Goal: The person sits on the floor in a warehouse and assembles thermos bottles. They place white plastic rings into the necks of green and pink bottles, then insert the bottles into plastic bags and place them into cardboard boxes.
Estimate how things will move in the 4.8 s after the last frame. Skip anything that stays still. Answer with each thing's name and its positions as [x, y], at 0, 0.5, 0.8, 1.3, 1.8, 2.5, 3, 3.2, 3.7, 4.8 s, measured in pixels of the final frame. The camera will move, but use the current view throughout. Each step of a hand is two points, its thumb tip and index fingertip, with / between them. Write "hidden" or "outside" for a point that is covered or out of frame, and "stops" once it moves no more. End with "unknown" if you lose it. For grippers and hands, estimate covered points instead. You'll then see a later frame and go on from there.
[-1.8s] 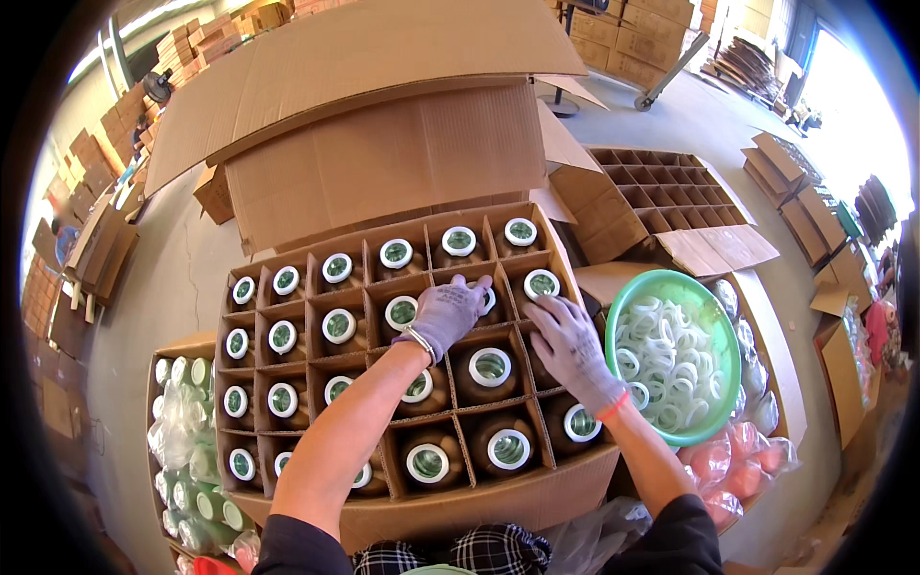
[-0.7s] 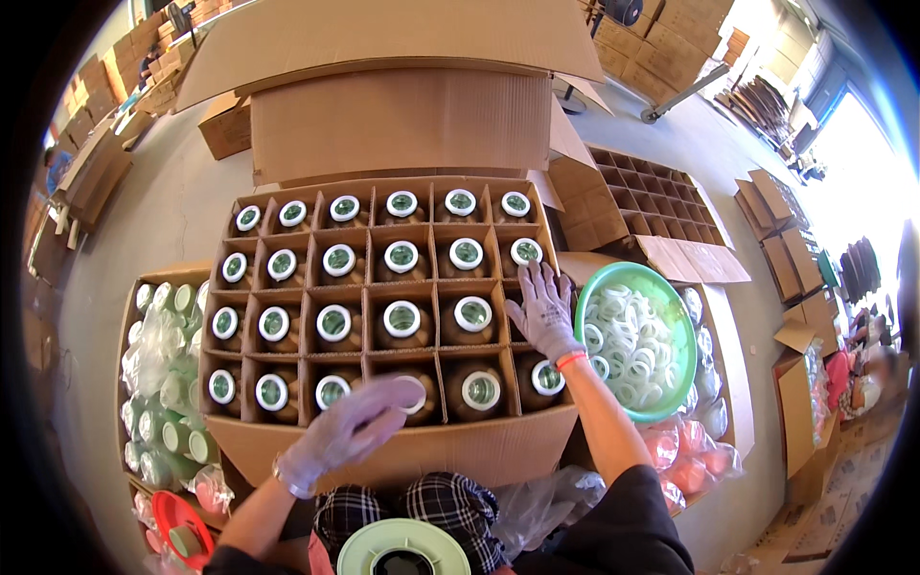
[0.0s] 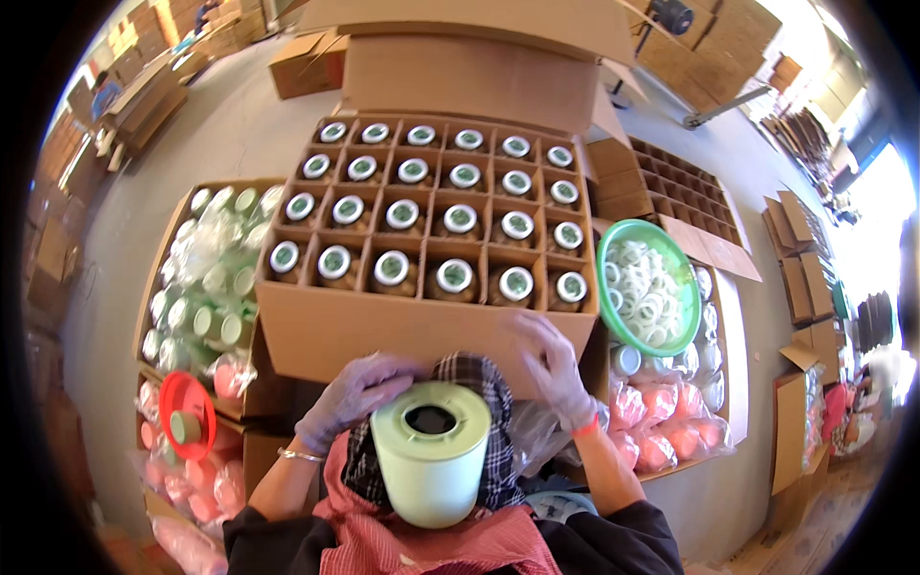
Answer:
green thermos shell: [431, 482] [423, 487] [433, 462] stops
green thermos base cap: [430, 420] [410, 442] [398, 439] [398, 439] [388, 297] [362, 258] [416, 279] [414, 275] [434, 275] [434, 275]
red plastic basin: [188, 414] [188, 414] [188, 414] [188, 414] [188, 414] [188, 414] [193, 410] [198, 415] [295, 236] [327, 224]
green cup lid: [184, 427] [184, 427] [184, 427] [184, 427] [184, 427] [184, 427] [184, 423] [193, 429] [265, 253] [316, 212]
silver glass liner with white ring: [513, 285] [513, 285] [513, 285] [513, 285] [513, 285] [513, 285] [516, 286] [518, 287] [520, 289] [400, 367]
left hand: [407, 384]/[420, 373] [404, 398]/[433, 384] [299, 417]/[342, 403] [310, 441]/[338, 399] [381, 302]/[414, 295] [385, 284]/[380, 261] [196, 404]/[189, 418] [227, 449]/[219, 449] [256, 300]/[267, 299] [372, 336]/[398, 292]
right hand: [507, 360]/[504, 325] [445, 468]/[440, 445] [509, 426]/[504, 396] [511, 425]/[508, 384] [433, 324]/[426, 270] [399, 277]/[413, 246] [446, 270]/[474, 252] [467, 265]/[480, 250] [515, 297]/[515, 263] [498, 442]/[490, 375]

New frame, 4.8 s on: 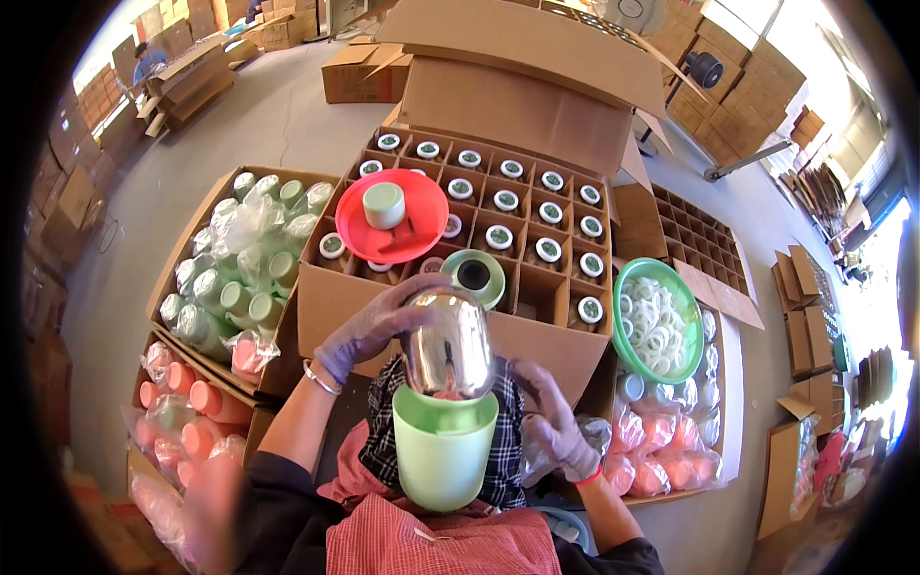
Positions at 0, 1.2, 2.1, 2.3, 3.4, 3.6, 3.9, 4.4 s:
green thermos shell: [444, 453] [367, 427] [444, 449] [438, 441] [443, 468] [447, 467] [481, 477] [438, 489]
green thermos base cap: [473, 277] [473, 277] [476, 279] [451, 275] [453, 421] [461, 423] [549, 458] [492, 500]
silver glass liner with white ring: [447, 345] [409, 414] [430, 418] [436, 419] hidden hidden hidden hidden
left hand: [424, 317]/[443, 286] [361, 433]/[375, 415] [464, 434]/[441, 411] [422, 299]/[438, 288] [445, 459]/[468, 418] [441, 432]/[469, 406] [442, 439]/[433, 415] [439, 475]/[456, 458]
right hand: [519, 426]/[515, 369] [392, 454]/[408, 361] [479, 288]/[459, 264] [469, 312]/[463, 261] [461, 392]/[444, 377] [462, 403]/[444, 377] [542, 444]/[530, 413] [472, 524]/[437, 458]

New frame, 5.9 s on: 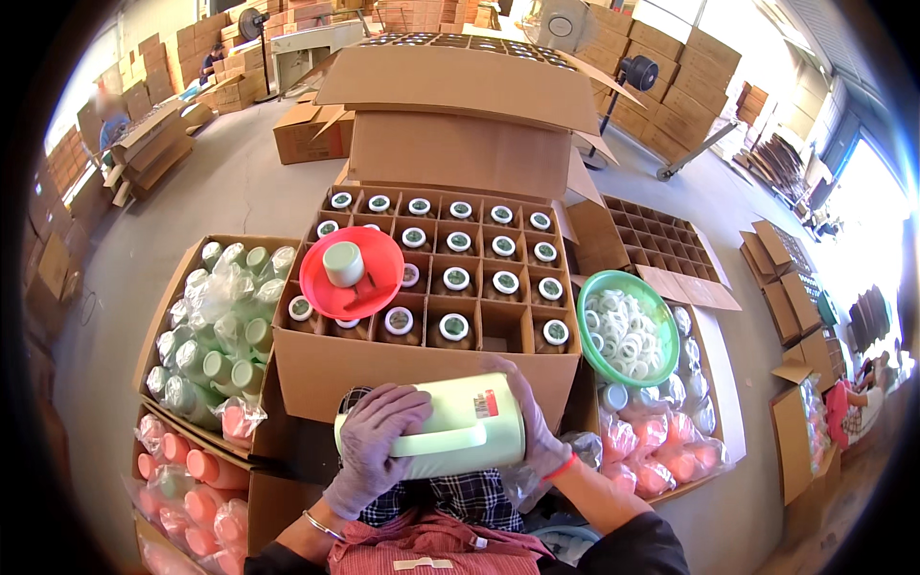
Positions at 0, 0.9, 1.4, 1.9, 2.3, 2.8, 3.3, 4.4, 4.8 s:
green thermos shell: [438, 427] [339, 423] [355, 416] [345, 429] [367, 441] [375, 451] [359, 465] [389, 428] [341, 412]
green thermos base cap: [513, 417] [366, 390] [391, 385] [382, 407] [416, 418] [374, 384] hidden hidden hidden
red plastic basin: [352, 273] [388, 272] [453, 303] stops
green cup lid: [344, 263] [360, 261] [480, 282] [453, 293] stops
red-handled pronged tool: [364, 296] [392, 297] [406, 339] [433, 411] [426, 396] [425, 324] [442, 331] stops
white thermos stopper: hidden hidden hidden hidden hidden hidden hidden [490, 449] [446, 414]
left hand: [410, 424]/[417, 407] [286, 413]/[305, 416] [326, 402]/[332, 398] [341, 385]/[350, 387] [333, 414]/[342, 406] [323, 446]/[310, 406] [322, 484]/[330, 460] [402, 481]/[404, 469] [364, 465]/[377, 452]
right hand: [502, 371]/[478, 367] [416, 322]/[421, 320] [443, 323]/[444, 310] [425, 403]/[408, 400] [412, 411]/[425, 400] [431, 336]/[434, 319] [603, 494]/[606, 491] [449, 471]/[498, 419] [412, 435]/[417, 406]

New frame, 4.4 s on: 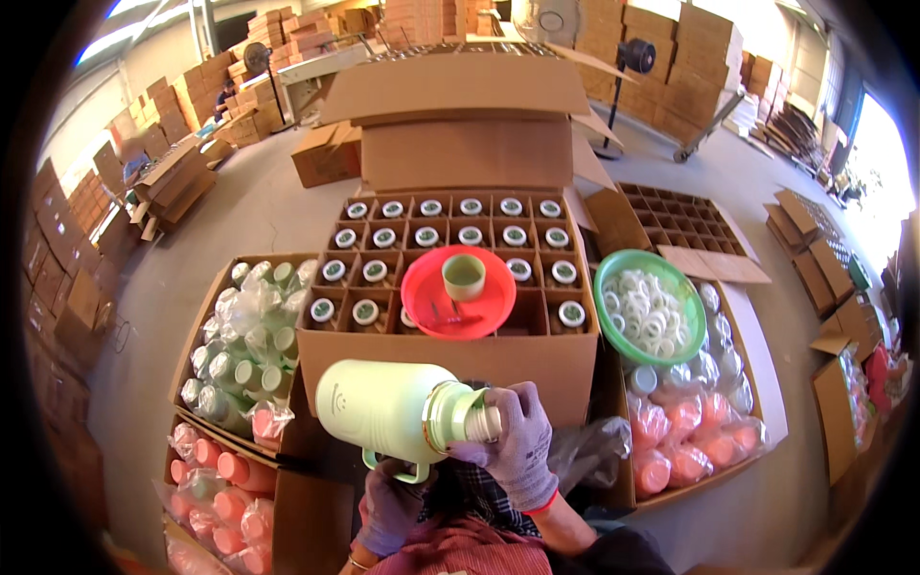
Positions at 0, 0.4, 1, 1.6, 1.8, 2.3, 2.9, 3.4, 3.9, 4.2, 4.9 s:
green thermos shell: [395, 411] [348, 395] [341, 355] [336, 329] [344, 327] [447, 485] hidden hidden [441, 498] stops
green cup lid: [463, 277] [463, 277] [463, 277] [406, 314] [438, 329] [429, 414] hidden hidden [407, 438] stops
white thermos stopper: [486, 423] [434, 383] [420, 337] hidden hidden hidden hidden hidden hidden hidden hidden
clear plastic bag: hidden hidden hidden hidden hidden hidden hidden [211, 389] [368, 315] [410, 303] [433, 393]
left hand: [410, 465]/[413, 454] [370, 447]/[384, 435] [368, 403]/[370, 389] [349, 382]/[358, 370] [365, 395]/[364, 375] [416, 494]/[421, 477] [242, 408]/[240, 410] [225, 389]/[224, 379] [269, 362]/[266, 330] [396, 328]/[367, 280] [380, 460]/[400, 453]
right hand: [444, 446]/[493, 391] [405, 407]/[403, 374] [405, 348]/[418, 308] [413, 340]/[408, 294] [441, 307]/[432, 299] [414, 393]/[415, 400] [477, 357]/[473, 355] [448, 365]/[437, 347] [426, 256]/[426, 269] [477, 240]/[472, 239] [506, 468]/[503, 456]

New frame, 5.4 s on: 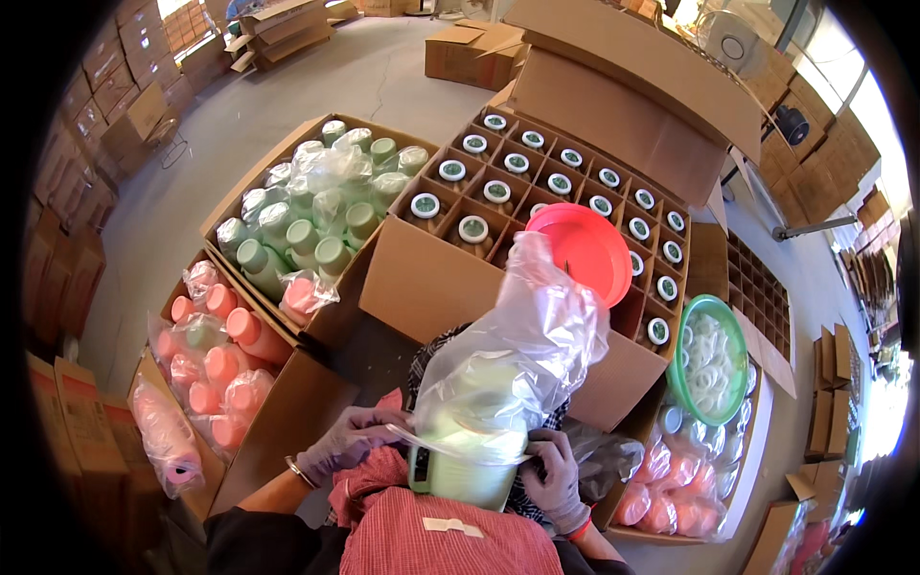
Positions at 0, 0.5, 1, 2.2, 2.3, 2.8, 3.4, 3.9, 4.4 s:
green thermos shell: [469, 453] [468, 459] [385, 439] [283, 355] [290, 371] [271, 360] [269, 352] stops
green cup lid: [486, 391] [378, 397] [301, 395] [253, 335] [272, 374] [265, 355] stops
clear plastic bag: [510, 367] [488, 426] [346, 414] [268, 348] [280, 372] [267, 355] stops
pink thermos shell: [190, 317] [190, 317] [190, 317] [190, 317] [190, 317] [190, 317] [190, 317] [197, 315] [170, 256]
pink cup lid: [183, 309] [183, 309] [183, 309] [183, 309] [183, 309] [182, 307] [168, 287] [192, 298] [132, 304]
left hand: [393, 437]/[407, 437] [394, 496]/[395, 494] [338, 457]/[351, 439] [255, 373]/[257, 373] [259, 381]/[261, 381] [193, 313]/[189, 306] [175, 290]/[151, 286] [177, 291]/[191, 292] [162, 304]/[132, 292]
right hand: [520, 472]/[525, 454] [504, 530]/[498, 521] [450, 465]/[445, 452] [333, 378]/[329, 364] [310, 371]/[303, 353] [297, 391]/[275, 366] [299, 392]/[276, 362] [301, 395]/[276, 363] [273, 349]/[277, 308]

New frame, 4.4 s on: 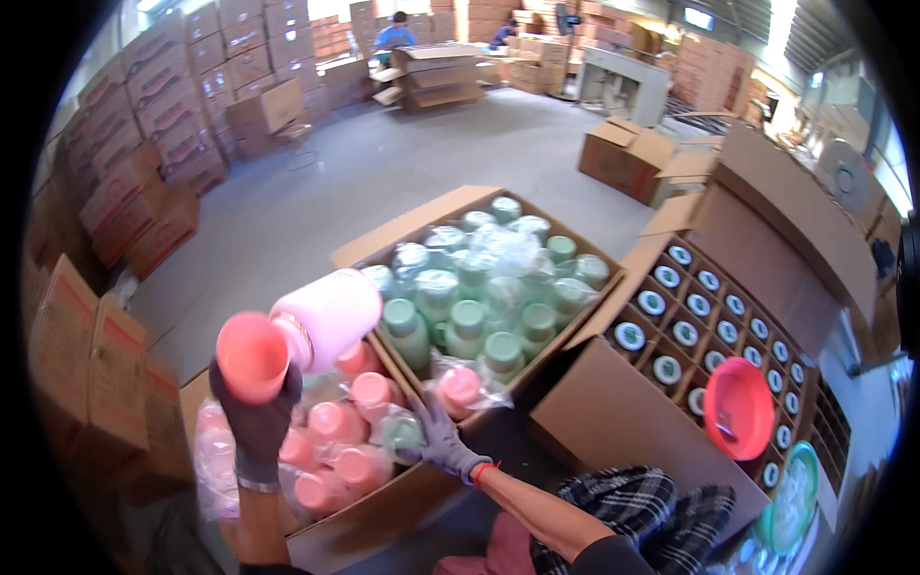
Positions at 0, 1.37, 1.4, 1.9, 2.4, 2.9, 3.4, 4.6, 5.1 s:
silver glass liner with white ring: [768, 467] [768, 467] [768, 467] [768, 467] [768, 467] [774, 459] [760, 486] [665, 562] [645, 561]
pink thermos shell: [328, 316] outside outside outside [702, 574] [702, 574] [702, 574] outside outside
pink cup lid: [253, 356] [737, 399] stops
pink thermos base cap: hidden [702, 555] [705, 554] [697, 545] [730, 495] [721, 482] [721, 434] [700, 390] [700, 390]
left hand: [298, 369]/[257, 340] [693, 531]/[691, 538] [688, 534]/[688, 545] [661, 526]/[672, 509] [732, 529]/[742, 481] [719, 465]/[725, 467] [733, 488]/[746, 458] [645, 374]/[642, 385] [623, 570]/[646, 550]
right hand: [414, 443]/[427, 400] outside/[691, 567] [694, 572]/[695, 564] [701, 565]/[711, 546] [742, 492]/[748, 478] [775, 462]/[795, 438] [730, 525]/[753, 501] [686, 547]/[683, 545] [685, 566]/[695, 545]

